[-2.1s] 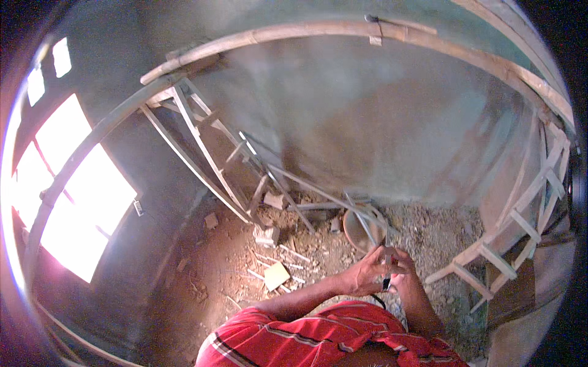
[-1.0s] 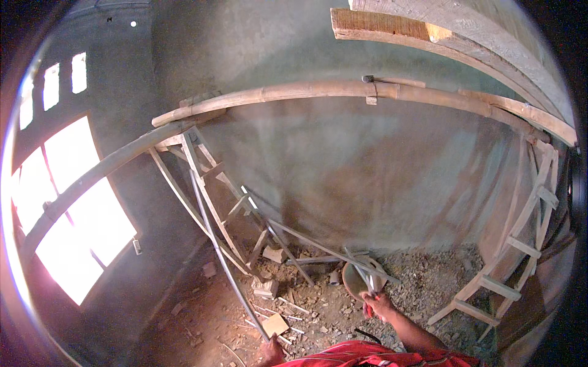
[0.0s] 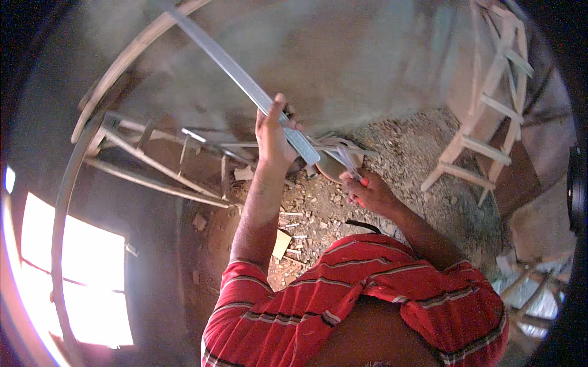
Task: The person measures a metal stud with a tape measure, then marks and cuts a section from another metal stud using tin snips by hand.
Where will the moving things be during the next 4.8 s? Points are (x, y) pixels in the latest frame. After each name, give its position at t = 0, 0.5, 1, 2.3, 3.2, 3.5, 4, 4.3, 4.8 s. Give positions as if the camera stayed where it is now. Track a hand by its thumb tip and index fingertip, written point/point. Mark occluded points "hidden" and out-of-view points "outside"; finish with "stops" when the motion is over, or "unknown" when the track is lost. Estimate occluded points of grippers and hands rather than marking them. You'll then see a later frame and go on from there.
long silver metal stud: (241, 78) (277, 64) (264, 70) (245, 117) (247, 125) stops
red-handled tin snips: (354, 172) (376, 167) (371, 179) (328, 182) (320, 183) (319, 184) (320, 186) (320, 187) (316, 189)
left hand: (277, 96)/(279, 102) (291, 68)/(312, 82) (267, 85)/(300, 99) (252, 120)/(271, 138) (254, 125)/(271, 144) (258, 127)/(273, 145) (265, 128)/(276, 141) (271, 131)/(275, 145) (276, 142)/(273, 144)
right hand: (347, 182)/(345, 181) (367, 173)/(365, 170) (370, 192)/(370, 189) (335, 195)/(338, 188) (332, 194)/(334, 188) (337, 196)/(335, 187) (336, 197)/(333, 189) (339, 192)/(336, 188) (336, 189)/(336, 188)

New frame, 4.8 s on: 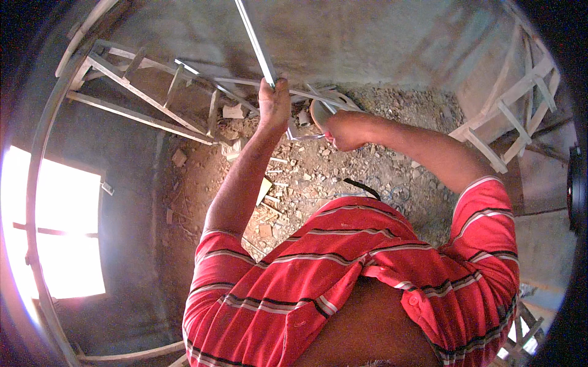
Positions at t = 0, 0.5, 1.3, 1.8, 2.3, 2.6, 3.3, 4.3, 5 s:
long silver metal stud: (259, 51) (263, 49) (269, 42) (267, 49) (267, 27) (293, 3) outside (298, 5) (284, 26)
red-handled tin snips: (318, 137) (316, 134) (325, 142) (313, 145) (345, 150) (378, 140) (393, 131) (377, 130) (365, 147)
left hand: (284, 77)/(280, 79) (290, 80)/(287, 79) (305, 90)/(304, 99) (289, 91)/(295, 100) (277, 58)/(302, 71) (309, 25)/(333, 41) (333, 17)/(350, 35) (318, 26)/(338, 45) (287, 47)/(323, 59)
right hand: (340, 141)/(340, 140) (341, 141)/(336, 137) (341, 150)/(341, 148) (338, 151)/(334, 147) (343, 166)/(344, 161) (368, 153)/(369, 143) (386, 137)/(387, 129) (371, 135)/(374, 133) (362, 158)/(369, 155)

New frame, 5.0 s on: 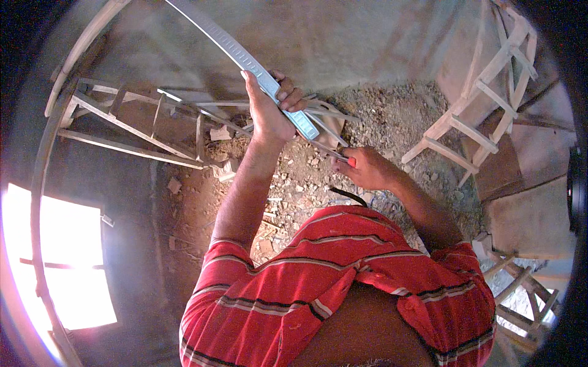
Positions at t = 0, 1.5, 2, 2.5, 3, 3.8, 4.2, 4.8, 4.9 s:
long silver metal stud: (237, 53) (236, 57) (235, 60) (234, 59) (228, 55) (224, 37) (235, 34) stops
red-handled tin snips: (338, 155) (328, 150) (326, 150) (325, 150) (321, 149) (330, 156) (336, 135) stops
left hand: (244, 73)/(279, 78) (242, 78)/(277, 82) (240, 80)/(275, 82) (240, 81)/(276, 84) (240, 82)/(275, 87) (247, 71)/(276, 78) (251, 55)/(287, 63) stops
right hand: (335, 167)/(344, 162) (329, 161)/(336, 157) (327, 161)/(332, 156) (329, 163)/(334, 157) (324, 163)/(328, 156) (329, 165)/(335, 164) (329, 149)/(335, 154) (327, 145)/(333, 146) (326, 145)/(332, 146)

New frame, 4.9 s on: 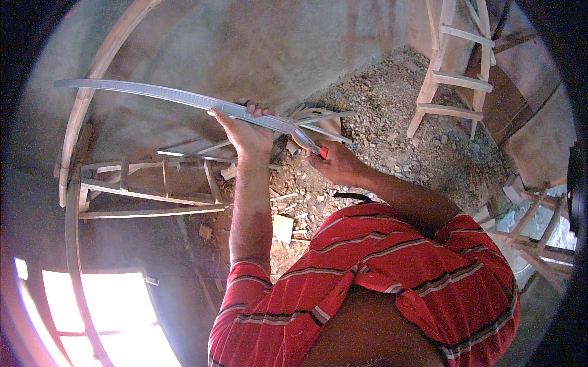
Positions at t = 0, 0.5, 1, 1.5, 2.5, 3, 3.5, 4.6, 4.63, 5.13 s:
long silver metal stud: (186, 97) (186, 100) (180, 111) (181, 118) (176, 117) (186, 118) (193, 111) (192, 113) (192, 113) (185, 124)
red-handled tin snips: (312, 146) (313, 149) (318, 164) (316, 165) (310, 162) (314, 159) (318, 153) (314, 153) (315, 154) (312, 166)
left hand: (208, 111)/(241, 104) (210, 114)/(243, 106) (204, 126)/(236, 121) (202, 136)/(236, 130) (218, 126)/(241, 130) (239, 118)/(252, 130) (232, 107)/(249, 119) (230, 108)/(249, 120) (230, 108)/(249, 120) (215, 129)/(244, 132)
right hand: (308, 159)/(316, 157) (306, 161)/(316, 158) (317, 180)/(323, 179) (317, 180)/(320, 173) (313, 175)/(320, 167) (321, 172)/(325, 164) (320, 168)/(327, 166) (313, 170)/(320, 164) (313, 170)/(320, 165) (309, 186)/(322, 177)

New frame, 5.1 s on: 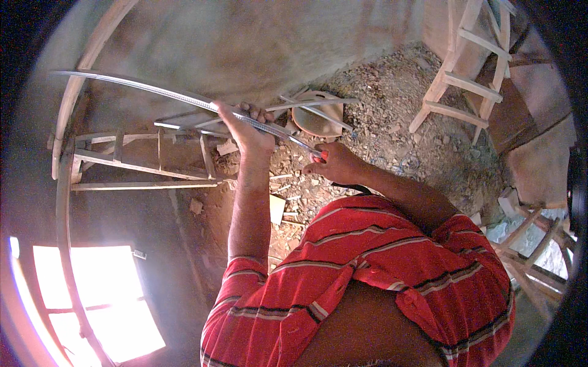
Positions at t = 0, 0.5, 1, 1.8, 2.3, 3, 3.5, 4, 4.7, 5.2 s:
long silver metal stud: (182, 97) (171, 112) (167, 118) (169, 120) (169, 119) (170, 116) (170, 108) stops
red-handled tin snips: (311, 150) (320, 166) (304, 162) (300, 162) (298, 162) (288, 159) (302, 155) (301, 142) stops
left hand: (213, 104)/(244, 109) (190, 131)/(232, 119) (190, 140)/(229, 130) (191, 141)/(230, 133) (194, 140)/(233, 133) (199, 139)/(235, 132) (195, 127)/(229, 120) (195, 117)/(230, 110) stops
right hand: (306, 171)/(320, 163) (326, 183)/(328, 172) (310, 177)/(312, 167) (308, 176)/(313, 168) (310, 172)/(313, 167) (304, 171)/(307, 165) (305, 175)/(313, 170) (302, 159)/(308, 154) stops

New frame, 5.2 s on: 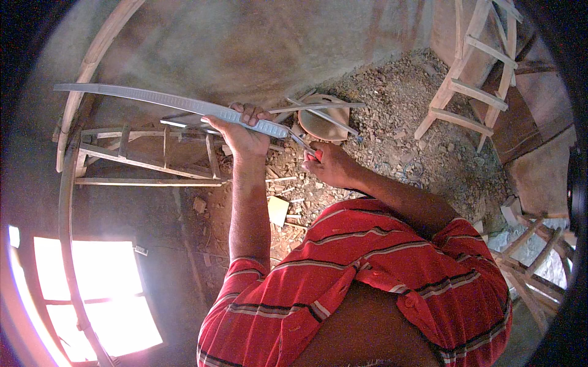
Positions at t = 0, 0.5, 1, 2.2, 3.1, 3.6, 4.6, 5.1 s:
long silver metal stud: (180, 103) (180, 103) (181, 104) (181, 108) (180, 112) (169, 127) (169, 133) (166, 132)
red-handled tin snips: (307, 148) (307, 150) (308, 150) (308, 152) (309, 156) (316, 172) (299, 168) (332, 165)
left hand: (202, 119)/(237, 112) (204, 119)/(239, 114) (203, 120)/(239, 114) (205, 123)/(241, 119) (202, 128)/(240, 121) (193, 142)/(226, 135) (193, 150)/(224, 149) (196, 150)/(227, 145)
right hand: (307, 163)/(311, 158) (308, 165)/(312, 158) (308, 164)/(312, 158) (307, 166)/(312, 160) (304, 173)/(312, 169) (319, 192)/(325, 181) (303, 187)/(311, 176) (331, 180)/(337, 168)

